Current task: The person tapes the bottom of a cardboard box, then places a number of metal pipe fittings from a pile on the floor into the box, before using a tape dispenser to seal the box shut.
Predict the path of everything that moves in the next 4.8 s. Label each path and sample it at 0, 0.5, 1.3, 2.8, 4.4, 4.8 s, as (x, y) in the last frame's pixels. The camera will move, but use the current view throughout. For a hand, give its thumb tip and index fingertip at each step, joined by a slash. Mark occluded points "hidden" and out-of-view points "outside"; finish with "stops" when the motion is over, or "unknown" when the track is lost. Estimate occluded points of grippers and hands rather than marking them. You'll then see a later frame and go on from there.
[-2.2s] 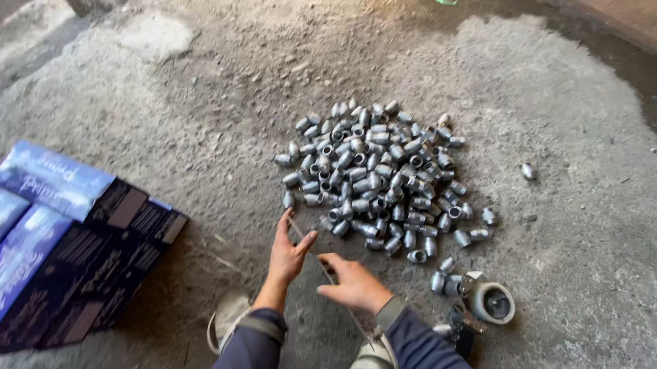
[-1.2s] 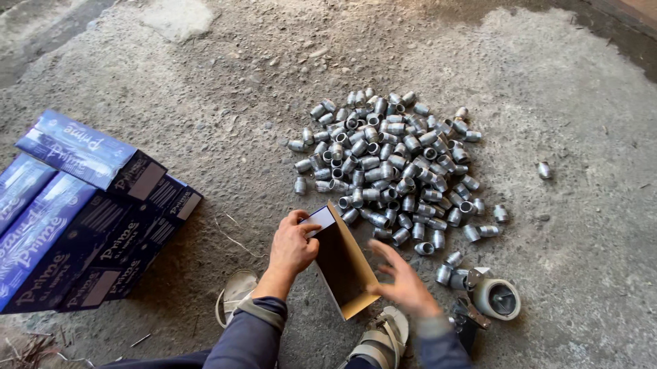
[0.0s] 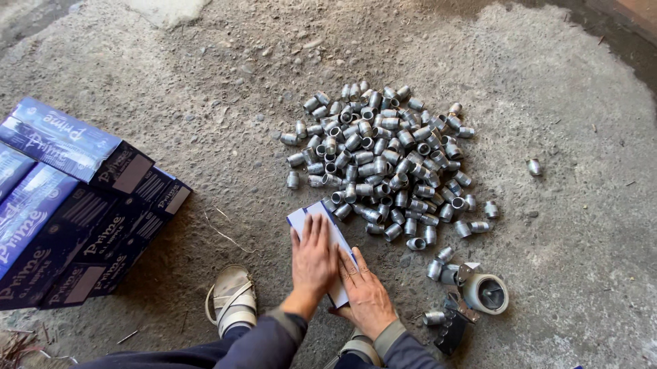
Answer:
small cardboard box: (324, 252) (326, 253) (327, 255) (322, 258) stops
tape dispenser: (473, 299) (473, 299) (478, 291) (295, 184) (321, 230) (319, 228)
left hand: (338, 239)/(322, 215) (341, 254)/(327, 226) (357, 267)/(324, 226) (357, 266)/(330, 225) (294, 246)/(312, 197) (288, 232)/(317, 202)
right hand: (330, 312)/(337, 258) (330, 312)/(343, 256) (466, 311)/(458, 316) (315, 226)/(334, 214) (332, 276)/(351, 250) (330, 276)/(343, 263)

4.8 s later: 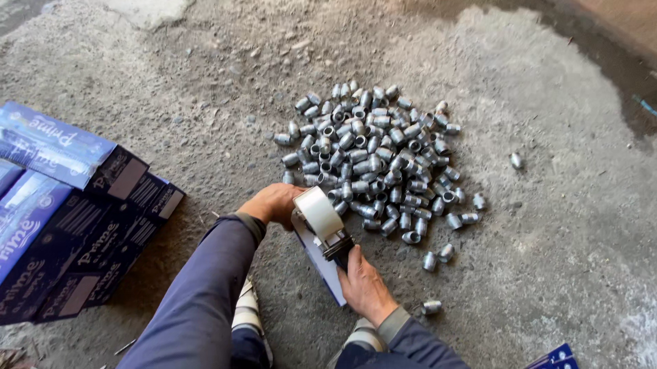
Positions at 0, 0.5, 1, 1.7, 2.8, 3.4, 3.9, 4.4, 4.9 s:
small cardboard box: (322, 258) (325, 250) (331, 250) (330, 254) (327, 259) (331, 251) (333, 252) (332, 261) (338, 259)
tape dispenser: (323, 223) (370, 300) (429, 318) (521, 347) (505, 323) stops
handful of metal pipe fittings: (380, 225) (380, 225) (380, 225) (380, 225) (380, 225) (370, 212) (309, 238) hidden hidden
handful of metal pipe fittings: hidden hidden hidden hidden (410, 223) (410, 223) (410, 223) (410, 223) (376, 219)
left hand: (290, 230)/(317, 198) (287, 229)/(323, 196) (288, 226)/(324, 194) (305, 272)/(362, 234) (301, 259)/(297, 230) (298, 228)/(295, 232) (290, 242)/(291, 247) stops
right hand: (336, 270)/(347, 257) (378, 353)/(396, 338) unknown

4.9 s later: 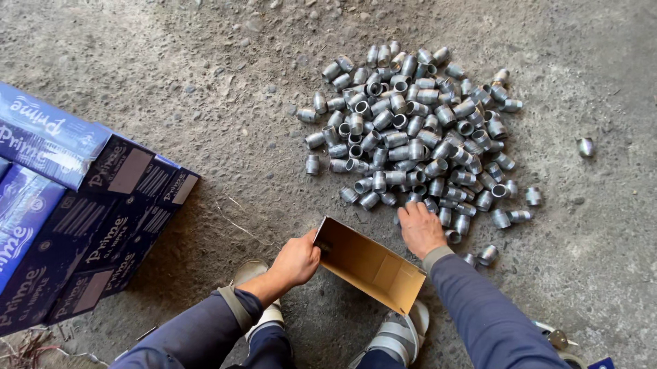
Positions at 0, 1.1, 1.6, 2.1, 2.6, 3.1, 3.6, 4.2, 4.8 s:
small cardboard box: (369, 265) (367, 268) (369, 263) (367, 257) (372, 251) (374, 249) (371, 250) (360, 265) (355, 268)
handful of metal pipe fittings: (379, 200) (379, 200) (372, 197) (334, 237) (335, 228) hidden hidden hidden hidden
left hand: (313, 248)/(316, 244) (314, 249)/(318, 232) (316, 246)/(319, 235) (315, 244)/(317, 236) (317, 247)/(319, 232) (317, 247)/(319, 231) (315, 246)/(318, 228) (314, 240)/(317, 236) (307, 237)/(312, 241)
right hand: (403, 230)/(403, 214) (344, 229)/(351, 233) (376, 203)/(373, 196) (341, 251)/(343, 241) (343, 236)/(340, 230) (342, 238)/(340, 235) (343, 244)/(338, 237) (367, 253)/(364, 248) (457, 263)/(481, 267)

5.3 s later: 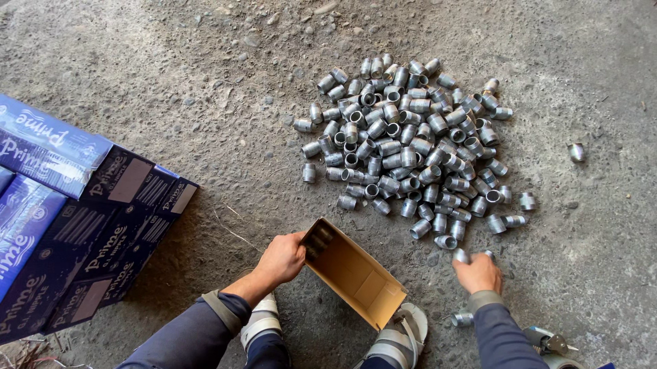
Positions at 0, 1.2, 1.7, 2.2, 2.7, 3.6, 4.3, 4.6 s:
handful of metal pipe fittings: (446, 242) (446, 242) (436, 236) (345, 267) (334, 252) hidden hidden hidden
handful of metal pipe fittings: (420, 229) (420, 229) (420, 229) (420, 229) (420, 229) (423, 218) (344, 244) (344, 245)
right hand: (452, 262)/(466, 263) (340, 273)/(349, 274) (426, 247)/(434, 235) (346, 263)/(346, 257) (335, 265)/(337, 262) (413, 229)/(432, 224) (345, 253)/(344, 250) (346, 252)/(341, 244)

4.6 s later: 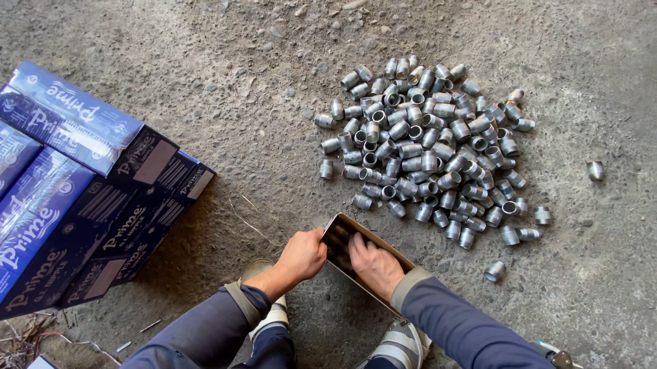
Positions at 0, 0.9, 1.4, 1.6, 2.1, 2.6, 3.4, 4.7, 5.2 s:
handful of metal pipe fittings: (460, 235) (460, 235) (460, 235) (462, 231) (454, 236) (401, 271) (366, 274) (365, 269) hidden
handful of metal pipe fittings: hidden (515, 235) (515, 235) (515, 235) (515, 235) (515, 235) (515, 235) (490, 230) (367, 266)
right hand: (359, 251)/(355, 242) (370, 280)/(371, 287) (373, 275)/(376, 273) (444, 222)/(456, 227) (438, 242)/(480, 243) (396, 282)/(395, 260) (378, 274)/(372, 256) (481, 242)/(499, 230) (380, 264)/(373, 265)

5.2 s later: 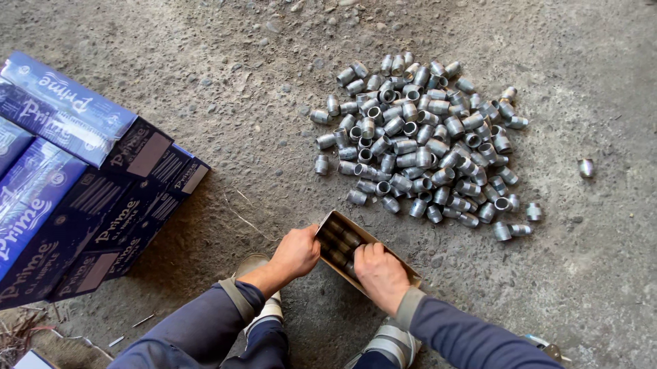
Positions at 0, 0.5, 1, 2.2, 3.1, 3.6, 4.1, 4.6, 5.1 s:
handful of metal pipe fittings: hidden hidden (449, 169) hidden (322, 234) (324, 240) (326, 239) (348, 252) hidden
handful of metal pipe fittings: hidden hidden hidden (459, 163) (389, 278) (370, 278) hidden hidden hidden
left hand: (312, 242)/(314, 243) (312, 242)/(317, 242) (322, 238)/(317, 243) (318, 215)/(306, 208) (328, 216)/(344, 228) (335, 224)/(344, 239) (338, 225)/(346, 238) (368, 257)/(356, 264) (360, 253)/(352, 258)
right hand: (372, 261)/(365, 262) (377, 265)/(372, 255) (441, 182)/(460, 153) (443, 174)/(456, 167) (377, 293)/(381, 278) (365, 280)/(371, 269) (371, 280)/(374, 282) (352, 257)/(345, 235) (388, 277)/(383, 276)

